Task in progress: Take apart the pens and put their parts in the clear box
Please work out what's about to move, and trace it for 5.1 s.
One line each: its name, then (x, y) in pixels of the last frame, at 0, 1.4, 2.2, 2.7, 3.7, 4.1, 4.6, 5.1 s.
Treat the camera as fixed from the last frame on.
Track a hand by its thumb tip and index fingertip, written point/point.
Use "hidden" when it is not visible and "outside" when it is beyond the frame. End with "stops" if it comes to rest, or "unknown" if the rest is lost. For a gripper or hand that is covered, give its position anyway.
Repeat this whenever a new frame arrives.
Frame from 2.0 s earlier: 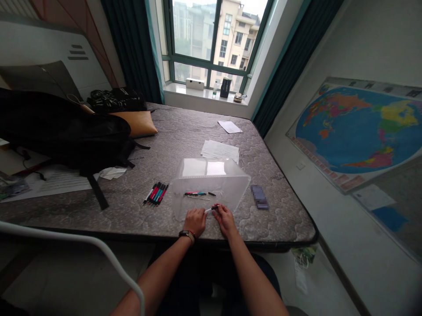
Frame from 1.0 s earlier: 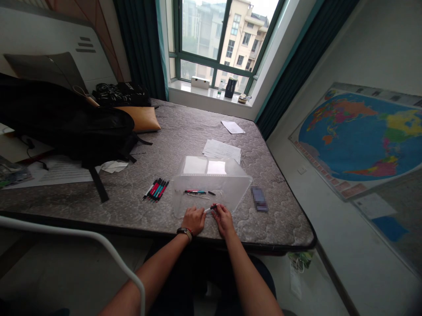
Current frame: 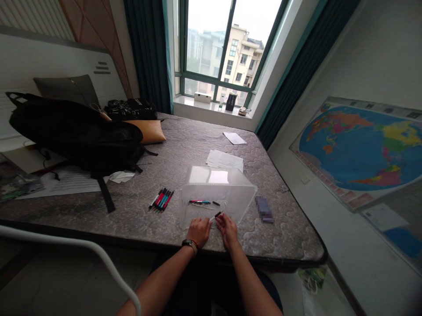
right hand: (225, 215)/(222, 216) (223, 218)/(218, 227) (223, 219)/(219, 225) (213, 204)/(210, 203) (204, 202)/(204, 204) (204, 202)/(204, 203) (205, 206)/(204, 204) (209, 204)/(207, 204)

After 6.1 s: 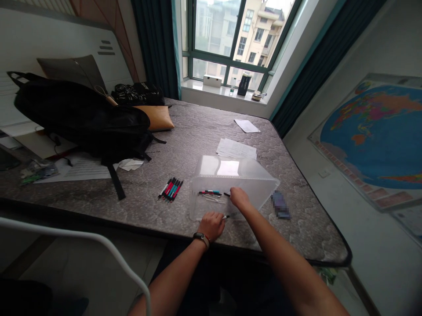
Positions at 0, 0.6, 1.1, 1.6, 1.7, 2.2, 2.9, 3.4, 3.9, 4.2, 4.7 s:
right hand: (233, 194)/(230, 195) (235, 216)/(229, 207) (206, 197)/(202, 195) (227, 193)/(222, 191) (226, 192)/(222, 190) (227, 197)/(223, 197) (218, 200)/(217, 202) (228, 203)/(226, 203) (232, 216)/(231, 215) stops

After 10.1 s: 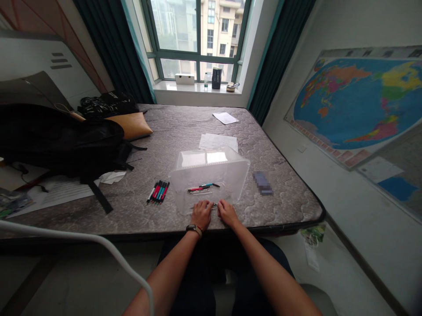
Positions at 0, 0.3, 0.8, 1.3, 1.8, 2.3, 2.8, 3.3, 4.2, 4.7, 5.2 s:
white pen with black trim: (213, 205) (213, 205) (211, 207) (207, 210) (208, 210) (209, 211) (210, 213) (214, 209) (204, 222) (208, 216) (202, 214)
black pen grip section: hidden hidden hidden hidden hidden hidden hidden (216, 199) (208, 217) (212, 214) (208, 211)
left hand: (209, 209)/(214, 204) (209, 210)/(214, 204) (217, 210)/(212, 209) (215, 211)/(211, 212) (216, 211)/(211, 212) (219, 214)/(214, 213) (222, 225)/(222, 217) (208, 217)/(207, 208) (204, 219)/(209, 224) (207, 218)/(211, 217) (202, 216)/(204, 215)
right hand: (219, 203)/(218, 210) (219, 202)/(219, 210) (221, 202)/(219, 208) (225, 208)/(224, 211) (229, 208)/(229, 210) (229, 208)/(229, 209) (203, 199)/(203, 201) (215, 191)/(215, 194) (209, 210)/(211, 220) (214, 209)/(223, 218) (208, 214)/(208, 206)

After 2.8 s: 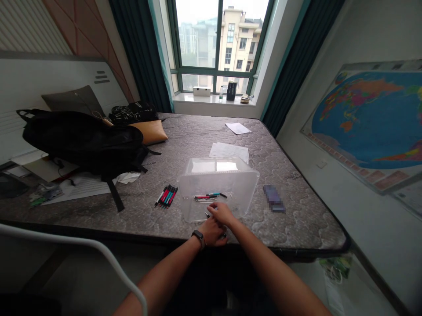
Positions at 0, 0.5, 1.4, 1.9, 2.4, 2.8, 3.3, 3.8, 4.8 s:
white pen with black trim: (215, 223) (220, 220) (209, 232) (213, 227) (207, 224) (205, 225) (208, 224) (210, 220) (206, 221)
black pen grip section: hidden (222, 209) (212, 227) (217, 224) (213, 221) (211, 222) (219, 206) (220, 203) (218, 194)
left hand: (227, 238)/(228, 230) (213, 228)/(213, 217) (208, 229)/(214, 235) (212, 228)/(215, 228) (206, 225)/(209, 224) (205, 226)/(209, 225) (207, 222)/(211, 224) (210, 216)/(211, 224) (206, 215)/(209, 216)
right hand: (209, 208)/(209, 210) (222, 201)/(222, 204) (214, 220)/(216, 231) (219, 220)/(228, 231) (213, 224)/(214, 215) (212, 223)/(213, 223) (223, 207)/(224, 203) (222, 200)/(224, 201) (219, 196)/(218, 196)

